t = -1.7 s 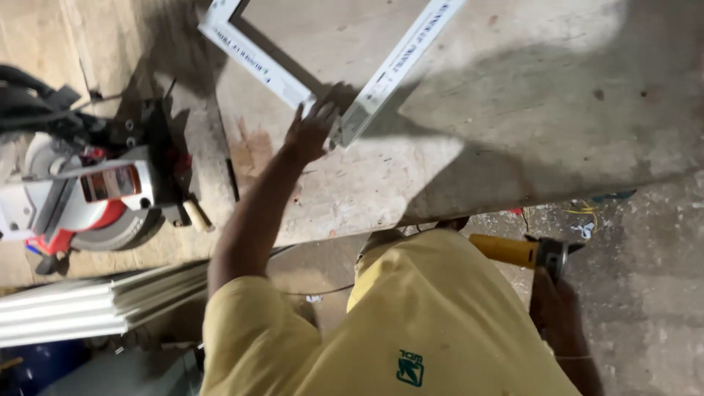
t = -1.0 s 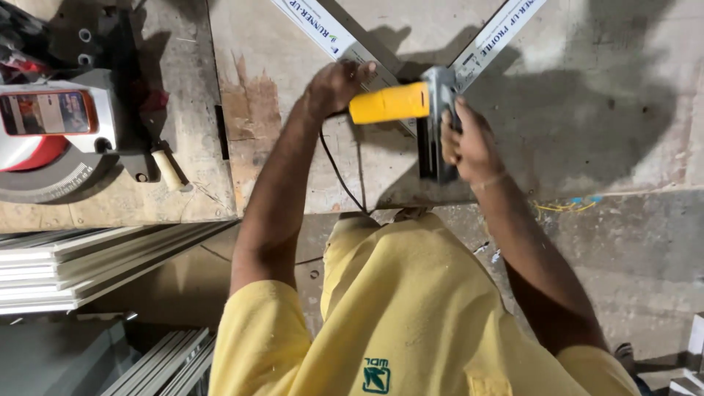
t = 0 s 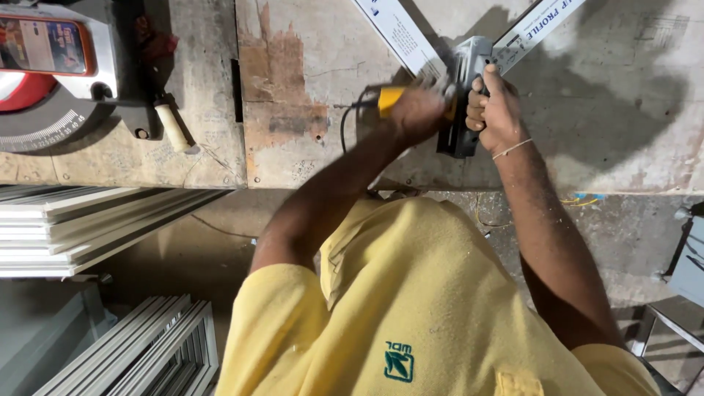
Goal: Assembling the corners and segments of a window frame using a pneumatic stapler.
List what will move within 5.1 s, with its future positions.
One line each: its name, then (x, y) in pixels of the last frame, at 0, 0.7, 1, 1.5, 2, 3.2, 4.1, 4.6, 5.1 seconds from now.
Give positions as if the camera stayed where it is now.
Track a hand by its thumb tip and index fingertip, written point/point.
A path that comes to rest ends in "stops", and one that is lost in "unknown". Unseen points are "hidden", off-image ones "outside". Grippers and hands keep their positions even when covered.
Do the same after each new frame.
yellow and black corded power tool: (456, 99) (455, 77) (456, 100) (459, 79) (460, 81) (463, 95) (463, 138) (498, 254) (494, 250)
white rectangular window frame: (462, 46) (462, 46) (462, 46) (462, 46) (462, 46) (462, 46) (455, 28) (437, 49) (360, 52)
left hand: (447, 117)/(448, 90) (446, 69)/(455, 49) (440, 136)/(447, 103) (449, 78)/(453, 53) (452, 76)/(458, 54) (457, 117)/(457, 71) (432, 83)/(422, 41) (377, 74)/(373, 25) (324, 189)/(315, 136)
right hand: (490, 64)/(479, 89) (493, 58)/(480, 86) (494, 59)/(481, 87) (497, 57)/(482, 86) (495, 62)/(481, 90) (496, 64)/(483, 91) (500, 148)/(482, 163) (516, 264)/(508, 283) (505, 264)/(499, 276)

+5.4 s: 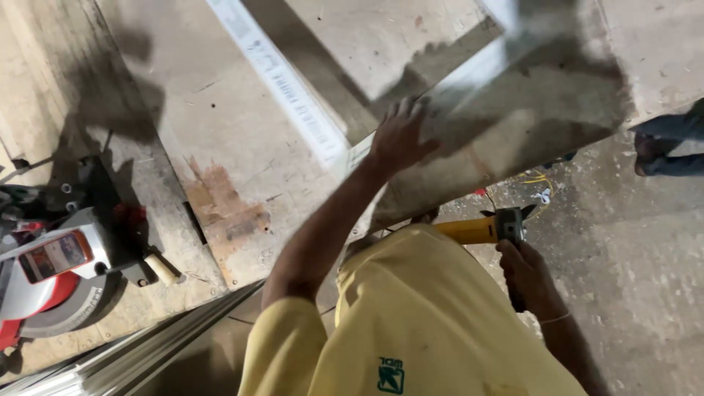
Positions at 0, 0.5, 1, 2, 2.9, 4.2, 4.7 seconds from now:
yellow and black corded power tool: (492, 231) (493, 183) (438, 95) (441, 107) (432, 110) (431, 103) (432, 102)
white rectangular window frame: (368, 61) (435, 65) stops
left hand: (433, 148)/(418, 105) (413, 118)/(399, 87) (427, 65)/(418, 70) (439, 117)/(433, 93) (429, 122)/(425, 95) (424, 110)/(421, 82) (429, 114)/(426, 83)
right hand: (507, 244)/(502, 253) (521, 192)/(508, 202) (472, 84)/(463, 101) (466, 79)/(458, 100) (456, 77)/(450, 99) stops

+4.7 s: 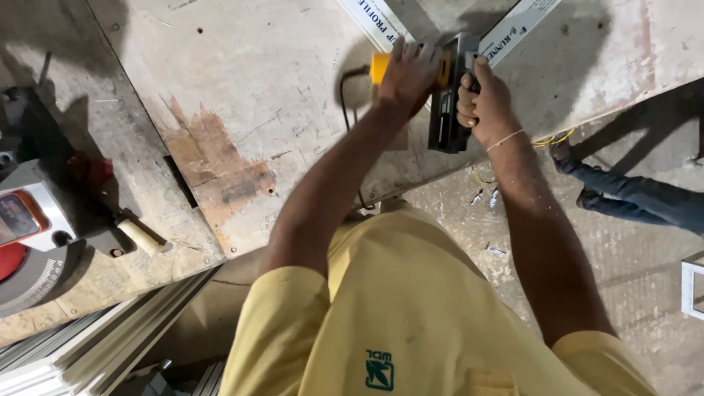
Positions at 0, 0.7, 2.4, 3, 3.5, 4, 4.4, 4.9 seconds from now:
yellow and black corded power tool: (445, 82) (446, 82) (575, 238) (578, 209) (499, 157) (462, 115) (471, 130) (468, 117)
white rectangular window frame: (449, 31) (449, 31) outside outside (383, 7) (401, 37) (409, 41) (409, 41)
left hand: (439, 96)/(440, 54) (444, 88)/(440, 45) (189, 164)/(163, 148) (476, 139)/(481, 102) (410, 132)/(382, 100) (432, 112)/(394, 96) (469, 157)/(455, 115) (469, 120)/(442, 83)
right hand: (482, 57)/(468, 85) (481, 55)/(468, 83) (581, 246)/(580, 260) (589, 232)/(590, 251) (553, 143)/(543, 169) (498, 81)/(500, 111) (489, 79)/(489, 110) (494, 81)/(495, 112)

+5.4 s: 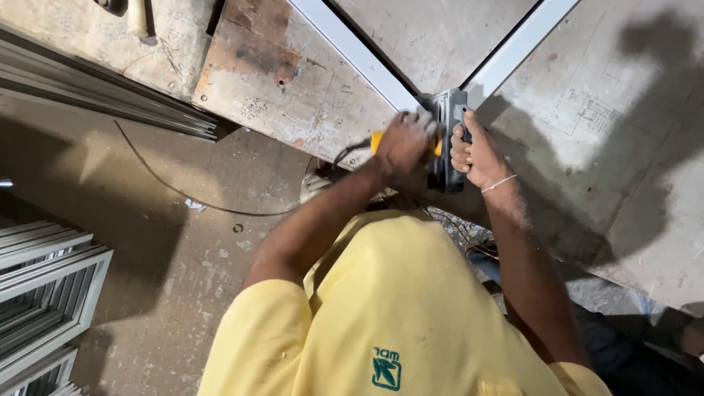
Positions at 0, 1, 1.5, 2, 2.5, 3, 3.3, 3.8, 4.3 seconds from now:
yellow and black corded power tool: (439, 141) (432, 160) (453, 276) (454, 249) (478, 229) (476, 175) (473, 157) (471, 161) (461, 169)
white rectangular window frame: (435, 49) (415, 43) (372, 38) (476, 88) (518, 110) (516, 120) (521, 118) (525, 110) (525, 110)
left hand: (433, 162)/(433, 128) (414, 137)/(408, 99) (304, 63)/(295, 21) (445, 166)/(438, 147) (422, 138)/(443, 103) (459, 133)/(458, 116) (478, 129)/(448, 112) (464, 162)/(455, 142) (442, 189)/(463, 166)
right hand: (469, 112)/(460, 136) (458, 173)/(452, 181) (448, 294)/(462, 281) (460, 263)/(461, 269) (503, 245)/(489, 257) (514, 188)/(496, 200) (509, 166)/(495, 175) (507, 158)/(490, 170) (502, 157)/(483, 170)

